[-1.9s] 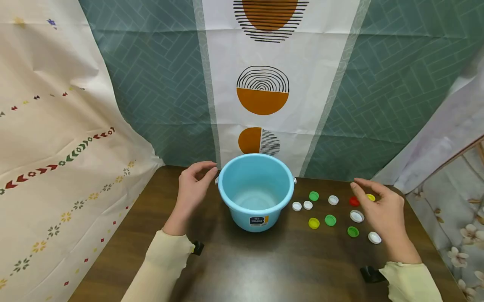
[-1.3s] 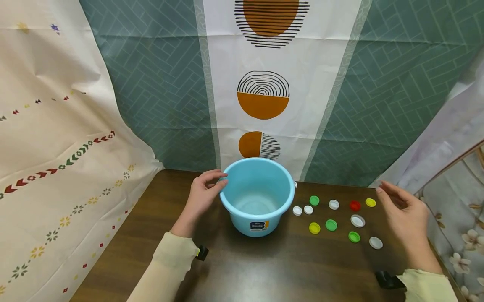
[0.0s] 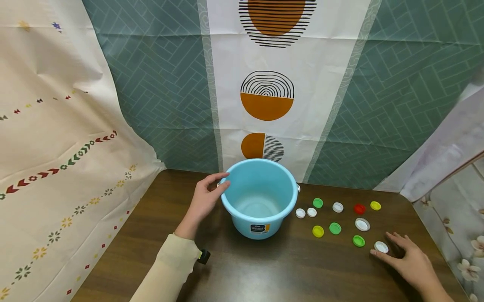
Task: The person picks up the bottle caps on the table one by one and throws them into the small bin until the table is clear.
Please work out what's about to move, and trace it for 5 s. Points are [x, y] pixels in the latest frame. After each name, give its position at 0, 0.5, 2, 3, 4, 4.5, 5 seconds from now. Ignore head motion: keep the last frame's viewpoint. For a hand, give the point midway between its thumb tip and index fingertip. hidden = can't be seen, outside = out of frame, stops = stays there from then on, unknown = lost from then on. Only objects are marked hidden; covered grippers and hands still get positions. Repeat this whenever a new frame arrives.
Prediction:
white bottle cap: [381, 247] [381, 247] [381, 218] [341, 181] [286, 167] [266, 167] [255, 170]
right hand: [381, 241] [377, 245] [379, 218] [338, 182] [283, 168] [262, 168] [251, 172]

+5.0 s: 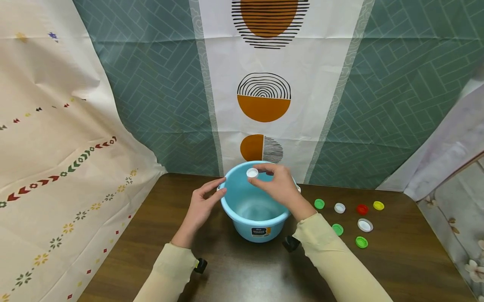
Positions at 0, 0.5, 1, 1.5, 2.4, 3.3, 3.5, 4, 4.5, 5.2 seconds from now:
white bottle cap: [253, 173] [254, 191] hidden hidden hidden hidden hidden hidden hidden hidden
right hand: [249, 174] [248, 176] [251, 176] [269, 169] [375, 166] [389, 203] [388, 206] [383, 208] [380, 204] [377, 210]

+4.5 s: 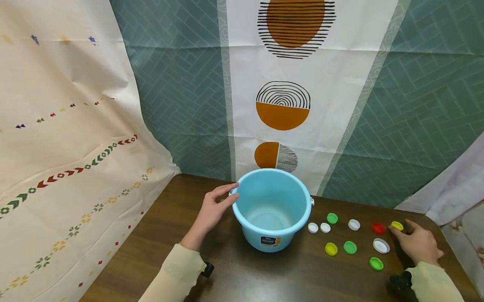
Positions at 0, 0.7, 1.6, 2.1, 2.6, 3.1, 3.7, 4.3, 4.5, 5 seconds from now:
yellow bottle cap: [397, 226] [399, 230] [401, 235] [401, 221] [394, 212] [383, 201] [361, 188] [338, 178] [329, 175] [304, 171]
right hand: [398, 222] [395, 228] [398, 234] [398, 223] [391, 212] [380, 201] [358, 186] [334, 176] [326, 173] [300, 169]

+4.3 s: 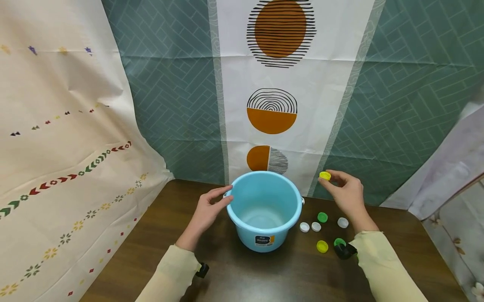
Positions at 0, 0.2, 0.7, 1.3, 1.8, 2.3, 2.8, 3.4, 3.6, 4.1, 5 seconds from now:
yellow bottle cap: [324, 176] [317, 174] [293, 170] [271, 173] [263, 177] [262, 180] [271, 214] stops
right hand: [321, 175] [314, 173] [290, 169] [267, 173] [259, 177] [258, 180] [258, 180] [266, 174] [281, 168] [338, 168] [375, 196]

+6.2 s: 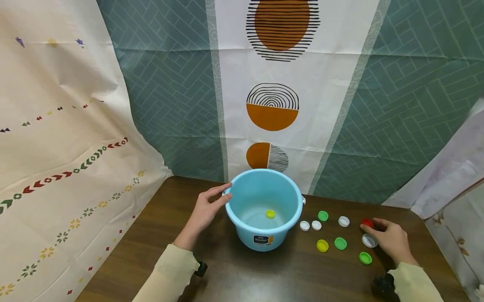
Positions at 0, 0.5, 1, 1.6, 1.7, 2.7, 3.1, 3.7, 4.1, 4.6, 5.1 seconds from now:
red bottle cap: [368, 223] [367, 223] [369, 222] [370, 213] [370, 211] [362, 195] [356, 190] [342, 182] [331, 176] [313, 172] [291, 171]
right hand: [367, 223] [366, 224] [369, 223] [369, 213] [368, 211] [360, 195] [354, 190] [340, 181] [329, 176] [310, 172] [288, 171]

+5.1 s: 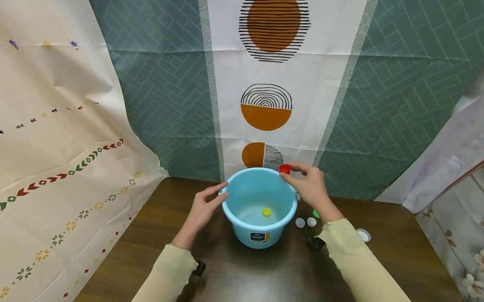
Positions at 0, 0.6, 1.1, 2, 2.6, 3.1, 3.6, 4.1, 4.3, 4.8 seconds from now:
red bottle cap: [284, 169] [267, 174] [257, 177] [254, 182] [256, 225] stops
right hand: [282, 170] [264, 175] [255, 178] [250, 184] [261, 176] [302, 171] [344, 184] [364, 203] [367, 210] [370, 225]

